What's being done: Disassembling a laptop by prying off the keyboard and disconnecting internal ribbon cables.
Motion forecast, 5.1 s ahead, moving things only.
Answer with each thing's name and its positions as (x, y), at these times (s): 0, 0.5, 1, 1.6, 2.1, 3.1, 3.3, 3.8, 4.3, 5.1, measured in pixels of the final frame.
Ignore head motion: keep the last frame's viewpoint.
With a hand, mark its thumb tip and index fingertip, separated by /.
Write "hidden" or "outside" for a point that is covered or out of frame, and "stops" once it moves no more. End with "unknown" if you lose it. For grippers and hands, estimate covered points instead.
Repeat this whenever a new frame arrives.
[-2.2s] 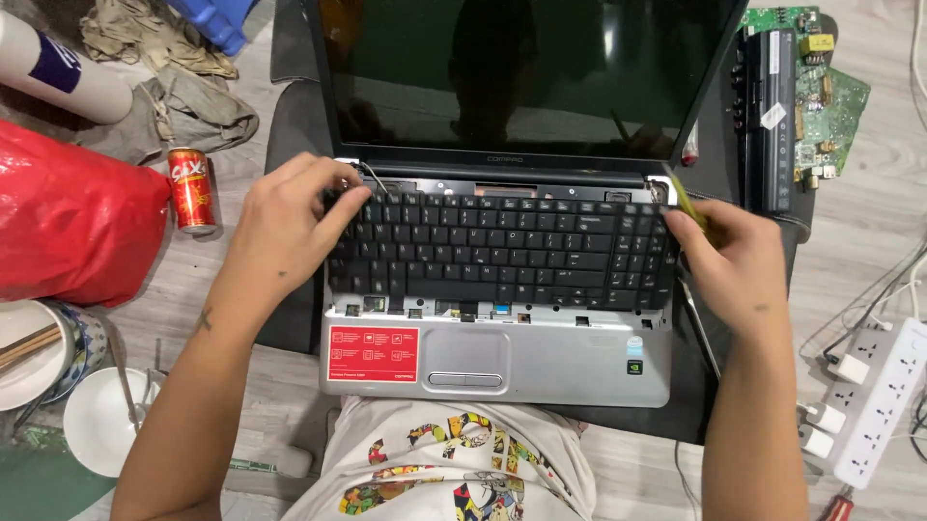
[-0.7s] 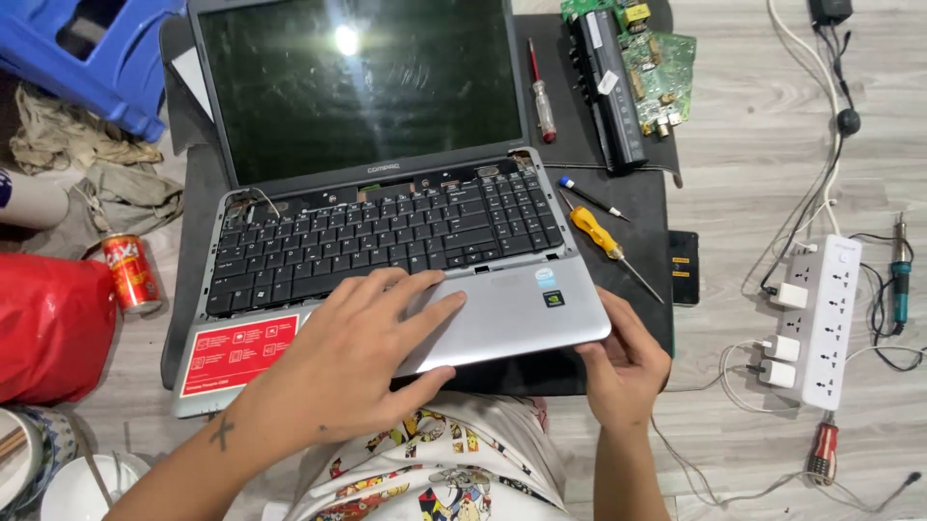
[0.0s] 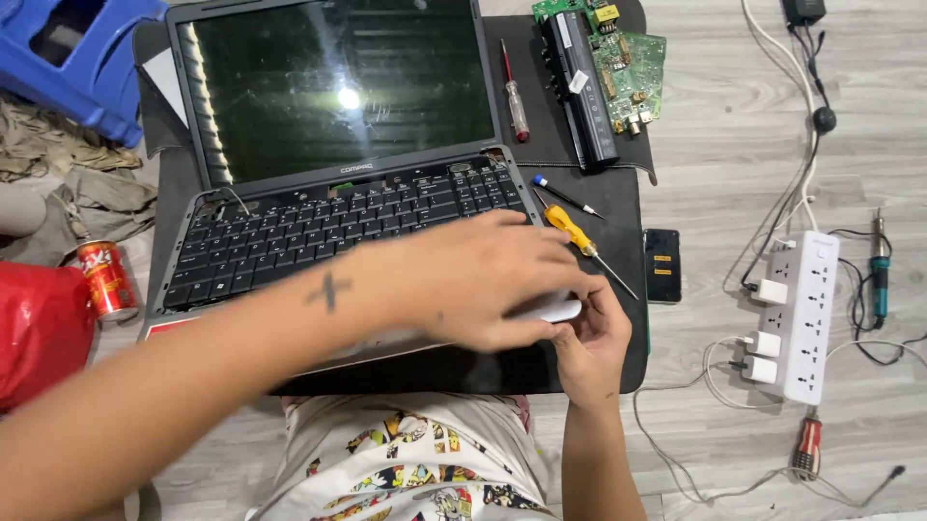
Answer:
black laptop keyboard: (342, 232) (342, 232) (342, 232) (342, 232) (342, 232) (342, 232) (342, 232) (312, 178) (312, 183) (312, 154)
open Compaq laptop: (348, 200) (365, 172) (363, 223) (366, 232) (348, 200) (379, 249) (364, 232) (356, 230) (357, 234) (361, 240)
silver laptop palm rest cover: (377, 336) (395, 291) (384, 267) (379, 248) (384, 334) (386, 344) (383, 345) (371, 350) stops
left hand: (557, 334)/(596, 288) (539, 301)/(560, 273) (526, 261)/(541, 237) (532, 236)/(557, 204) (546, 347)/(565, 312) (534, 251)/(531, 260) (405, 256)/(454, 124) (398, 214)/(444, 115) (432, 223)/(445, 109) (399, 215)/(352, 56)
right hand: (558, 327)/(562, 290) (551, 326)/(561, 291) (549, 330)/(558, 288) (549, 332)/(556, 290) (558, 344)/(576, 330) (545, 341)/(565, 304) (542, 359)/(557, 305) (538, 356)/(552, 304) (538, 349)/(555, 294) (532, 335)/(532, 323)

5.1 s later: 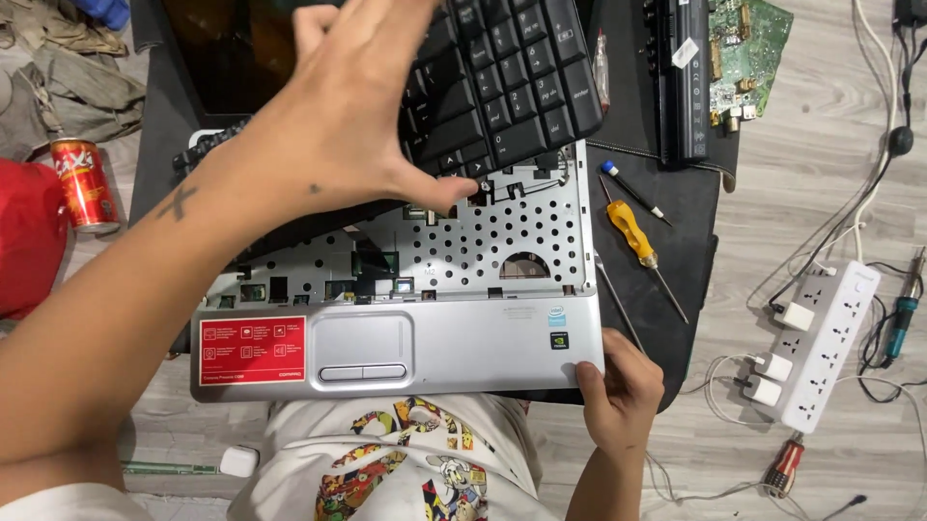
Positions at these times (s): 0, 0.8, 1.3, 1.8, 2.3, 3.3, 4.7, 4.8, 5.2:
black laptop keyboard: (406, 133) (383, 138) (385, 136) (389, 135) (384, 151) (388, 181) (394, 130) stops
open Compaq laptop: (398, 210) (392, 204) (396, 199) (398, 202) (397, 203) (385, 205) (414, 216) (419, 215) (529, 224)
silver laptop palm rest cover: (398, 344) (396, 347) (397, 346) (395, 343) (392, 341) (390, 320) (430, 268) (427, 272) (528, 275)
left hand: (467, 204)/outside (474, 158)/(469, 1) (466, 147)/outside (478, 154)/(464, 7) (480, 178)/(502, 57) (489, 222)/(516, 146) (404, 290)/(381, 280) (402, 291)/(380, 284) (407, 303)/(390, 302)
right hand: (583, 359)/(580, 339) (567, 396)/(580, 321) (584, 399)/(590, 344) (581, 399)/(626, 393) (590, 391)/(632, 390) (620, 368)/(653, 384) (658, 308)/(610, 300) (661, 305)/(652, 369) (670, 310)/(665, 371)

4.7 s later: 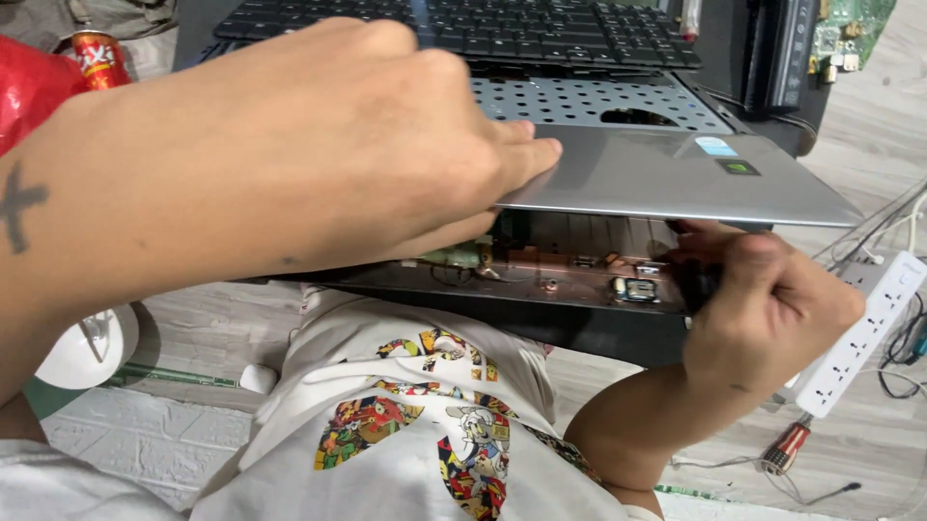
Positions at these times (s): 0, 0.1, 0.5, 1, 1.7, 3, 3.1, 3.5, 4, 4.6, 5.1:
open Compaq laptop: (485, 116) (491, 116) (610, 142) (642, 257) (596, 270) (509, 252) (522, 254) (490, 233) (491, 246) (486, 253) (479, 234)
silver laptop palm rest cover: (507, 166) (506, 171) (631, 183) (698, 186) hidden hidden hidden hidden hidden (751, 162) (727, 165)
left hand: (485, 181)/(460, 167) (482, 182)/(456, 173) (490, 193)/(467, 194) (575, 197)/(539, 210) (591, 185)/(574, 209) (595, 137)/(592, 151) (612, 167)/(607, 184) (608, 186)/(595, 204) (579, 101)/(574, 136) (544, 157)/(588, 156) (596, 108)/(595, 128)
right hand: (771, 230)/(690, 233) (769, 230)/(729, 309) (761, 246)/(743, 312) (416, 306)/(438, 278) (422, 266)/(402, 274) (414, 258)/(395, 278) (417, 254)/(397, 277) (424, 253)/(392, 281) (408, 272)/(392, 291) (421, 270)/(391, 296) (409, 276)/(390, 299)

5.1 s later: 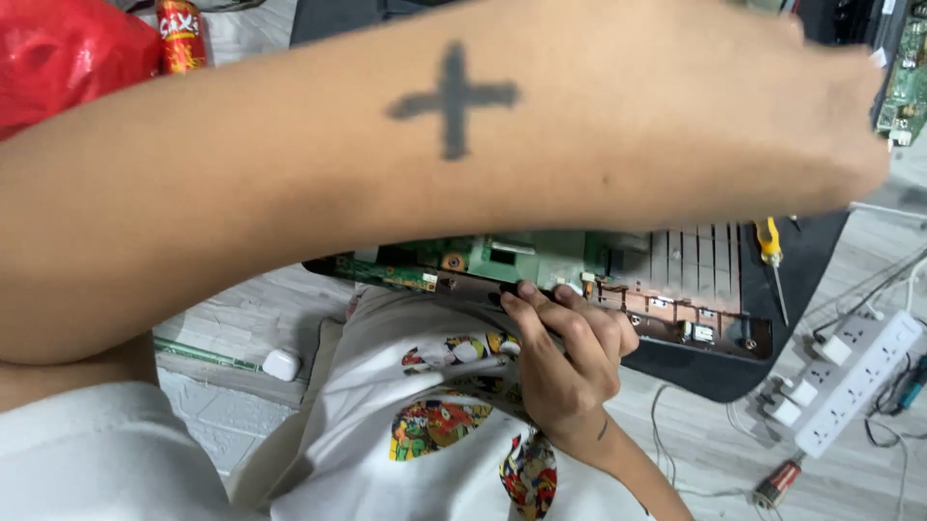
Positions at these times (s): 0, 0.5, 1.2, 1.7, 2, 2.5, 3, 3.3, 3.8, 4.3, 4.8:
black laptop keyboard: (582, 78) (582, 78) (582, 78) (582, 78) (582, 78) (582, 78) (575, 111) (560, 146) (552, 163) stops
open Compaq laptop: (558, 246) (545, 99) (544, 135) (548, 125) (566, 107) stops
silver laptop palm rest cover: (858, 215) (835, 215) (532, 245) (528, 259) (526, 267) stops
left hand: (775, 151)/(767, 168) (670, 193)/(701, 226) (577, 305)/(602, 294) (602, 317)/(628, 298) (595, 322)/(607, 318) (511, 215)/(530, 169) (457, 182)/(499, 66) (353, 68)/(350, 11) (367, 92)/(368, 65) (340, 101)/(357, 63) (339, 150)/(348, 76)
right hand: (522, 278)/(508, 297) (541, 320)/(514, 298) (538, 337)/(522, 334) (561, 374)/(562, 363) (784, 295)/(806, 267) (703, 251)/(735, 226) (582, 210)/(586, 64) (590, 221)/(570, 94) (486, 321)/(481, 225) (472, 308)/(456, 244) (470, 302)/(453, 244)

